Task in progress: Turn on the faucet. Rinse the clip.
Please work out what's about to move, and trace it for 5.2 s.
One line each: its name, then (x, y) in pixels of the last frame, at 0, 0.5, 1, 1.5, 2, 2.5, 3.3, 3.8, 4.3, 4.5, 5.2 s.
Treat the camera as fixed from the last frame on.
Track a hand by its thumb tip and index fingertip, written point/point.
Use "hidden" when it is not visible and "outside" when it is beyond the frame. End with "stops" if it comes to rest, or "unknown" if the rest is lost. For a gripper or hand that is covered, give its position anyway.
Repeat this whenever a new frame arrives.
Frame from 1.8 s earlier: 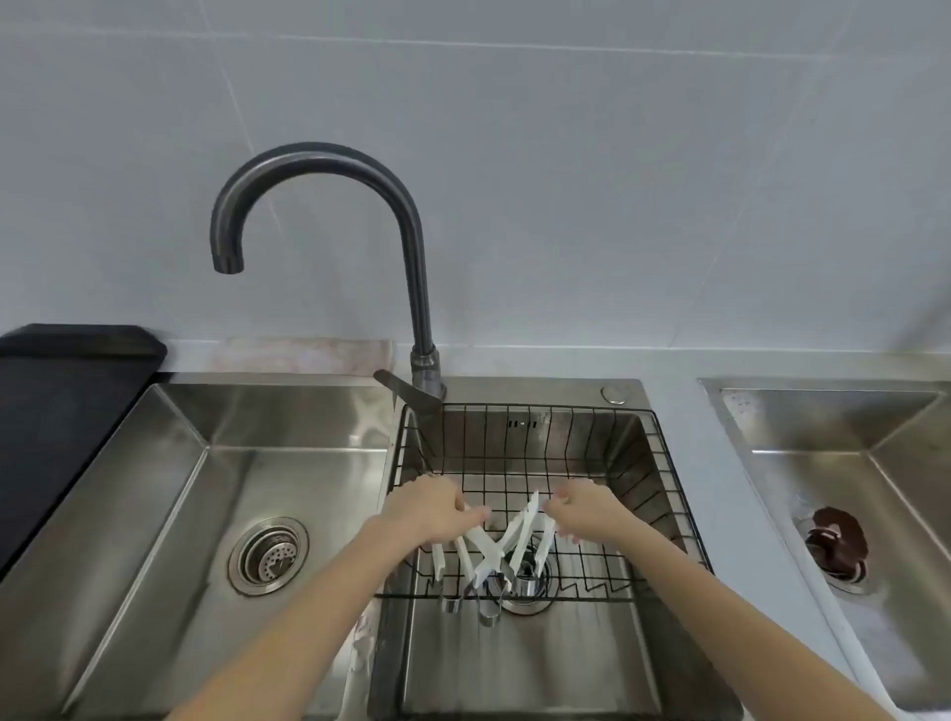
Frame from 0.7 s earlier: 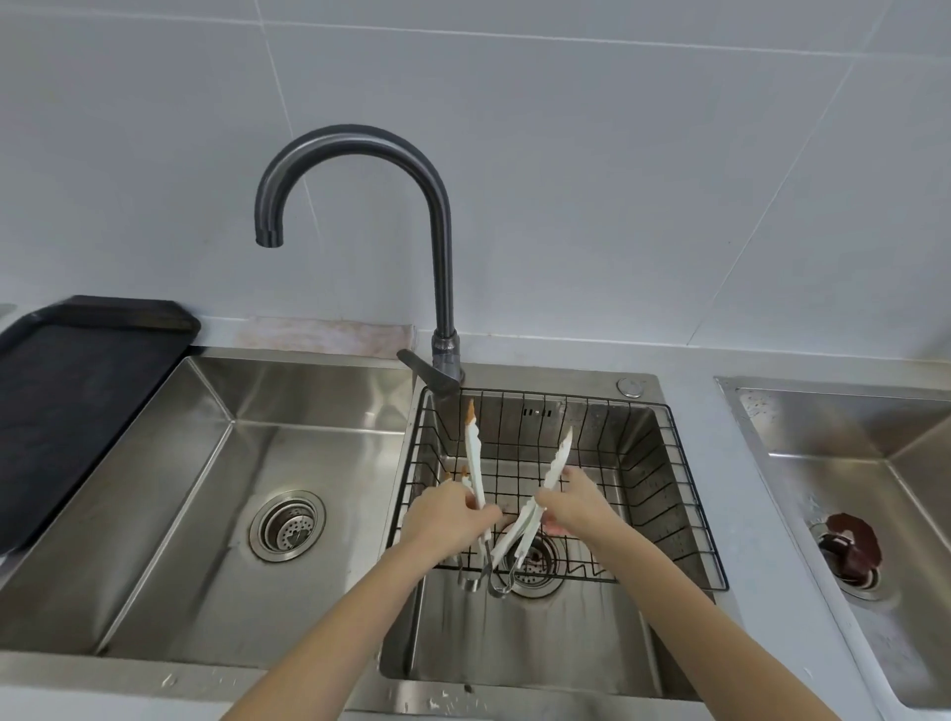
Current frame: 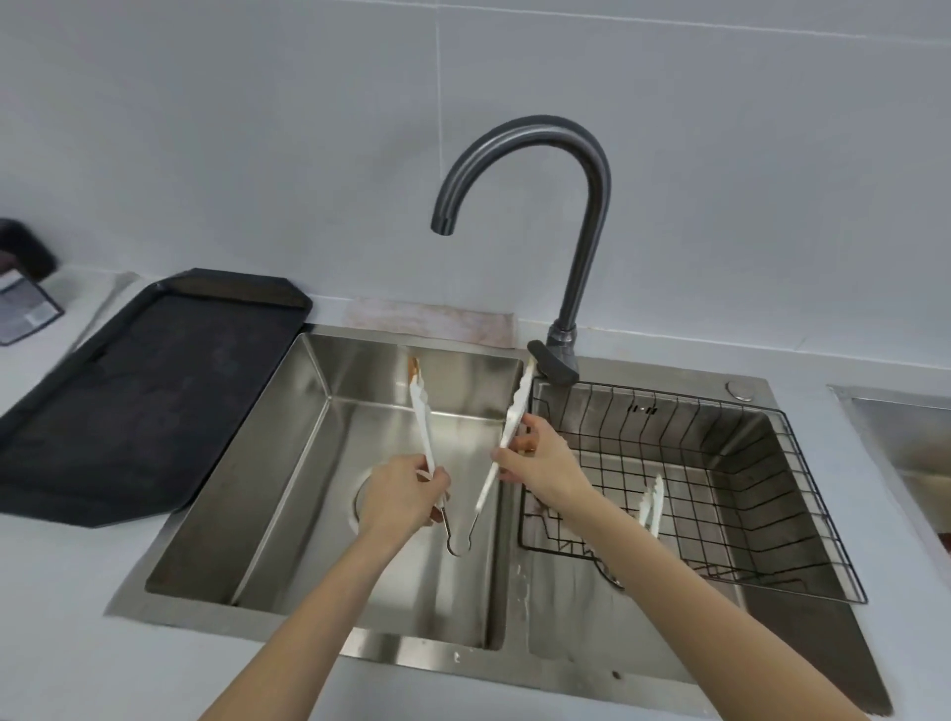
white tongs with metal hinge: (467, 453) (386, 427) (393, 445) (394, 447) (395, 450) (394, 448) (398, 448) (401, 449) (400, 448) (399, 445) (378, 412)
left hand: (436, 464)/(441, 486) (363, 441)/(360, 459) (367, 457)/(372, 475) (369, 459)/(371, 477) (367, 462)/(370, 479) (369, 459)/(370, 477) (373, 457)/(375, 475) (373, 458)/(378, 477) (375, 458)/(376, 477) (375, 455)/(377, 473) (358, 417)/(352, 415)
right hand: (487, 448)/(509, 415) (534, 347)/(535, 333) (542, 355)/(537, 352) (548, 363)/(540, 358) (547, 368)/(542, 363) (540, 370)/(541, 363) (566, 352)/(566, 351) (570, 360)/(570, 358) (570, 365)/(570, 362) (562, 360)/(566, 353) (447, 383)/(429, 383)

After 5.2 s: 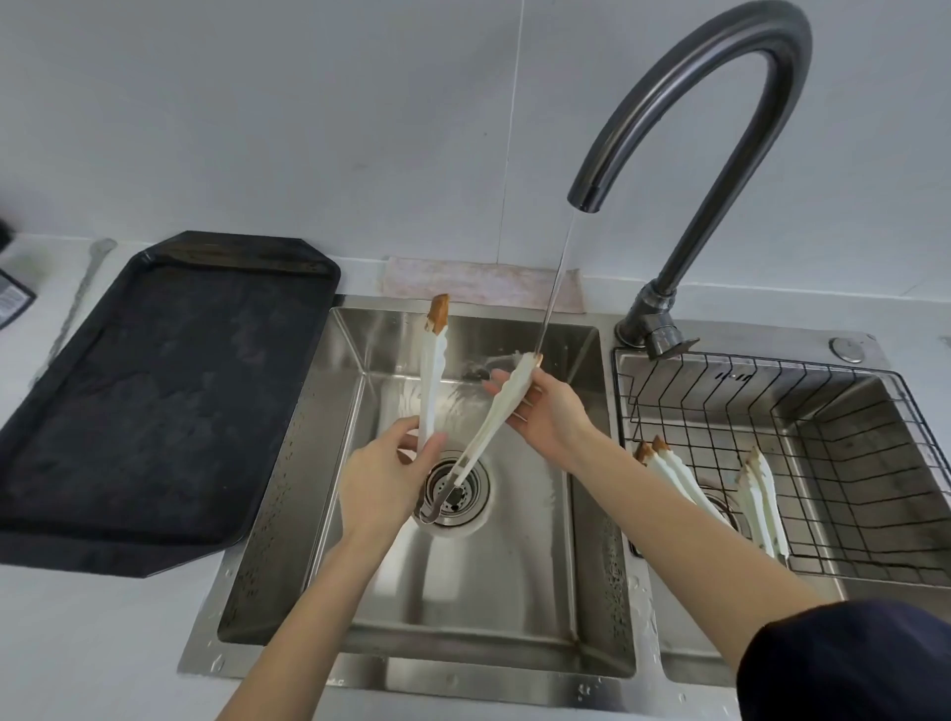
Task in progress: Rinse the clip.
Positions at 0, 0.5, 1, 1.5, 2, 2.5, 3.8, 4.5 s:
white tongs with metal hinge: (458, 413) (478, 425) (495, 424) (520, 429) (554, 385) (577, 394) (560, 430) (556, 412)
left hand: (439, 424)/(424, 418) (456, 438)/(466, 456) (475, 449)/(493, 471) (507, 454)/(518, 465) (565, 424)/(574, 429) (563, 409)/(573, 410) (560, 327)/(569, 326) (502, 322)/(515, 340)
right hand: (528, 369)/(501, 367) (535, 322)/(526, 347) (531, 323)/(524, 311) (559, 307)/(532, 326) (565, 365)/(554, 389) (600, 373)/(588, 397) (562, 454)/(541, 461) (586, 396)/(564, 404)

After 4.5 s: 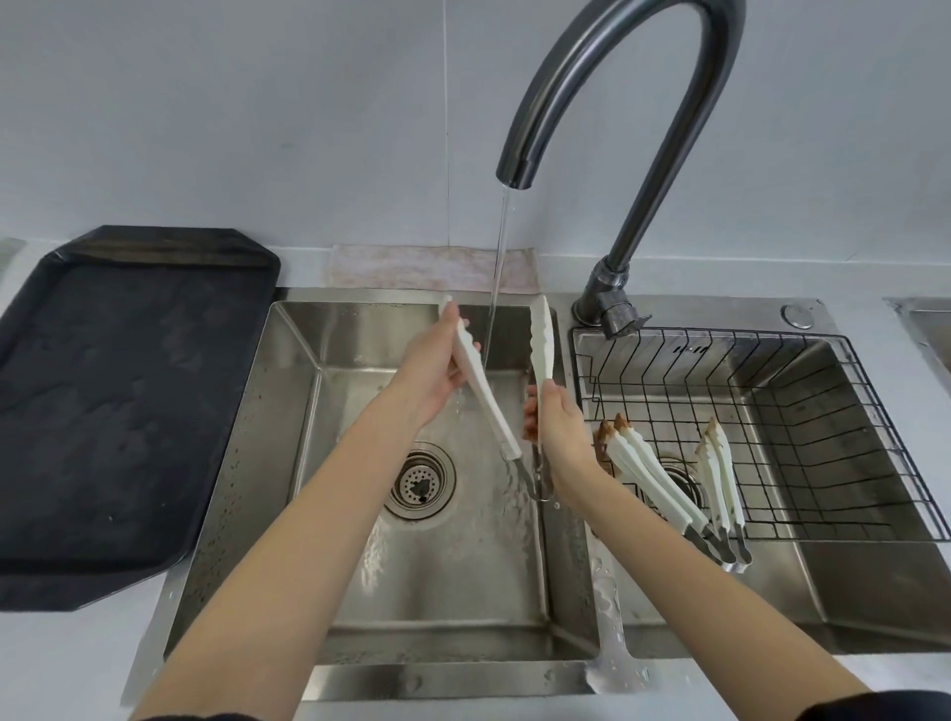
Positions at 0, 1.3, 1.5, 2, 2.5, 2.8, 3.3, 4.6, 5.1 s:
white tongs with metal hinge: (514, 398) (445, 435) (440, 460) (436, 495) (433, 488) (433, 496) stops
white tongs with metal hinge: (687, 485) (687, 485) (687, 485) (687, 485) (687, 485) (687, 485) (687, 485) (654, 461) (495, 466)
left hand: (451, 309)/(469, 327) (418, 439)/(412, 417) (410, 467)/(409, 441) (414, 502)/(421, 477) (418, 478)/(412, 455) (443, 464)/(433, 426) (596, 451)/(582, 417) (637, 491)/(634, 486) (474, 485)/(460, 470)
right hand: (543, 381)/(522, 390) (471, 430)/(469, 433) (461, 460)/(456, 466) (452, 489)/(448, 491) (448, 467)/(462, 456) (471, 446)/(477, 426) (646, 435)/(637, 413) (687, 452)/(737, 401) (535, 440)/(546, 396)

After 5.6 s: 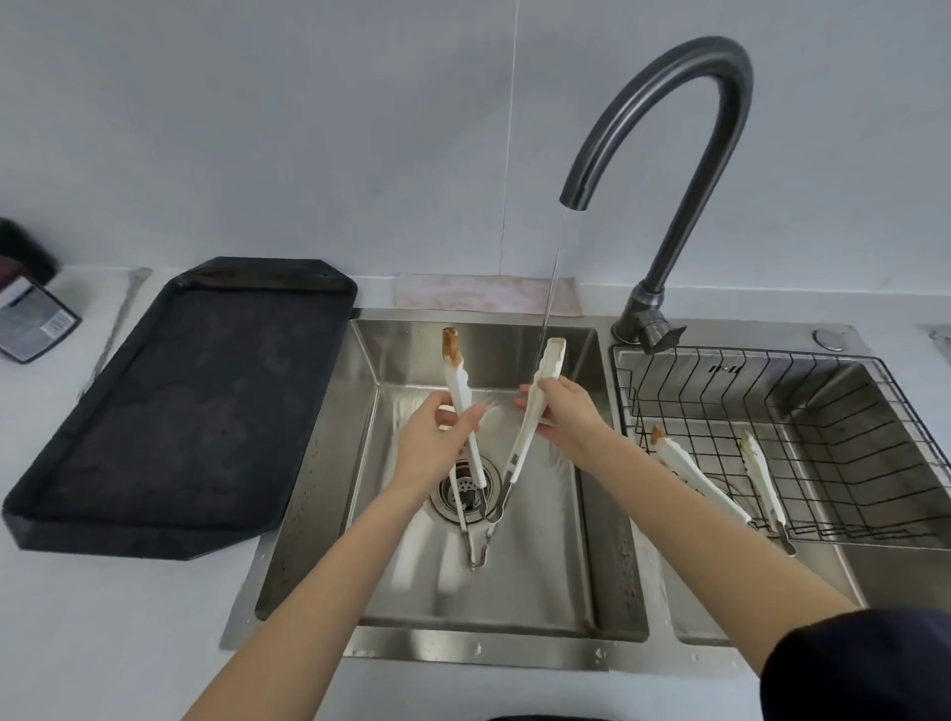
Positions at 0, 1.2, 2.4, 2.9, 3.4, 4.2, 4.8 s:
white tongs with metal hinge: (498, 421) (505, 408) (583, 397) (583, 394) (561, 407) (556, 398) (561, 378)
left hand: (480, 399)/(469, 403) (473, 398)/(479, 407) (564, 395)/(575, 404) (545, 372)/(555, 380) (553, 354)/(559, 338) (559, 325)/(564, 320) (561, 308)/(567, 289)
right hand: (537, 385)/(527, 378) (541, 313)/(531, 341) (585, 341)/(582, 340) (617, 351)/(598, 355) (571, 414)/(549, 421) (556, 397)/(534, 404) (588, 371)/(555, 377)

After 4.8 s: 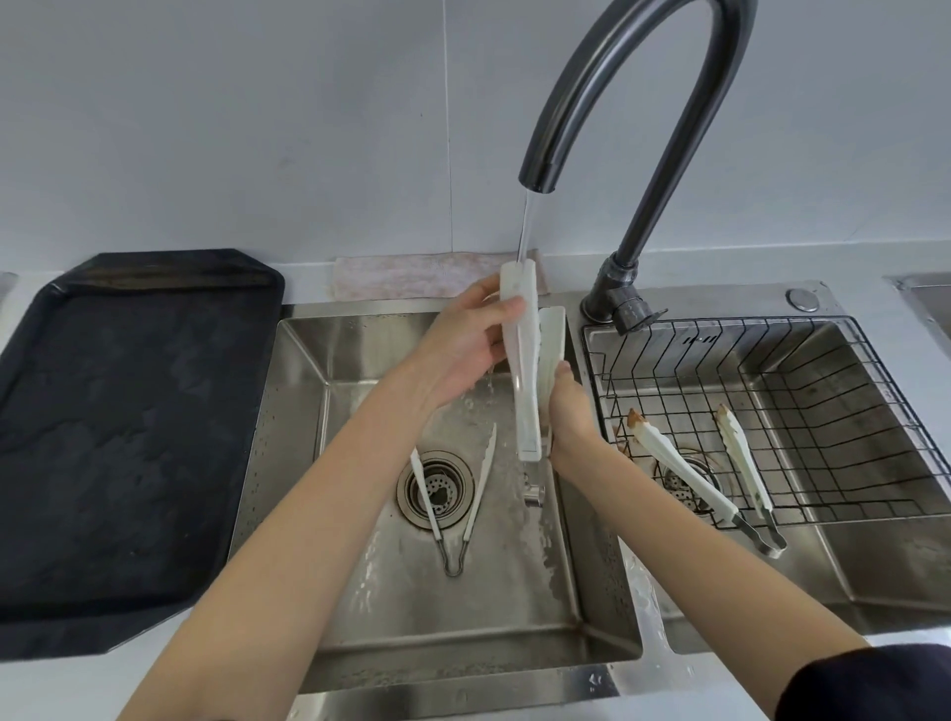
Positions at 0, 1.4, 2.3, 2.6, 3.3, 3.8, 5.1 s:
white tongs with metal hinge: (532, 379) (455, 541) stops
white tongs with metal hinge: (716, 474) (716, 474) (716, 474) (716, 474) (716, 474) (727, 480) (670, 456)
left hand: (527, 304)/(533, 278) (425, 509)/(418, 506) (427, 487)/(413, 475) (459, 461)/(433, 432) (723, 461)/(696, 410) (722, 462)/(681, 443) (656, 454)/(614, 386)
right hand: (560, 365)/(524, 374) (487, 510)/(477, 507) (479, 487)/(492, 455) (510, 457)/(512, 406) (763, 473)/(760, 419) (765, 459)/(753, 430) (718, 404)/(707, 390)

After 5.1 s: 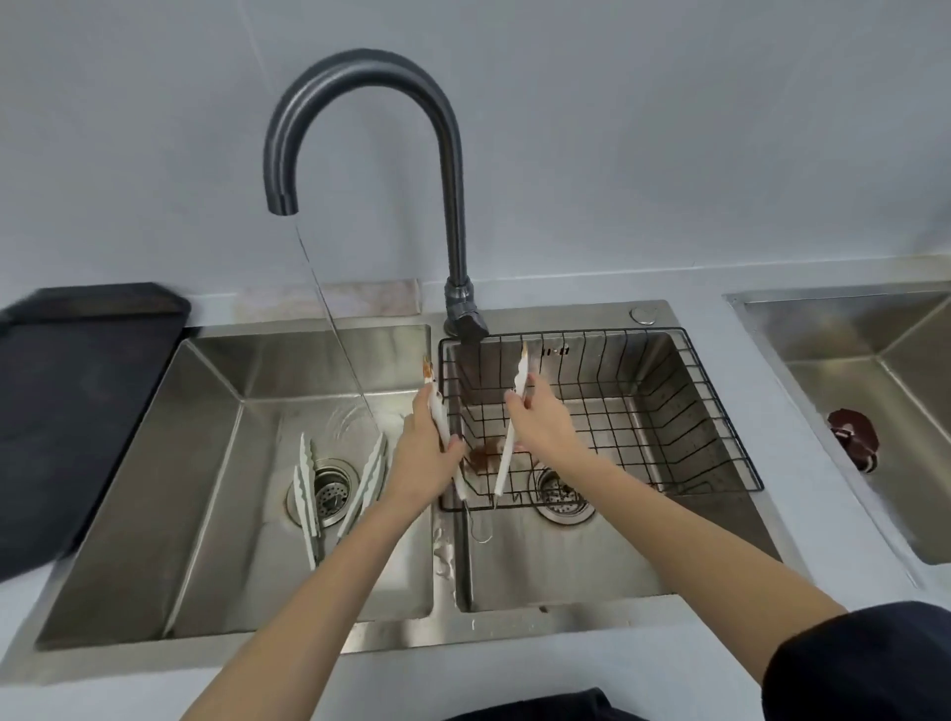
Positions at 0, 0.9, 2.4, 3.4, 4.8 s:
white tongs with metal hinge: (477, 439) (332, 447) (325, 413) (339, 415) (365, 428)
left hand: (455, 434)/(426, 378) (289, 423)/(282, 402) (282, 395)/(286, 391) (314, 407)/(328, 401) (331, 371)/(333, 375)
right hand: (507, 390)/(513, 382) (363, 401)/(362, 394) (335, 342)/(333, 354) (351, 327)/(324, 329) (402, 383)/(387, 395)

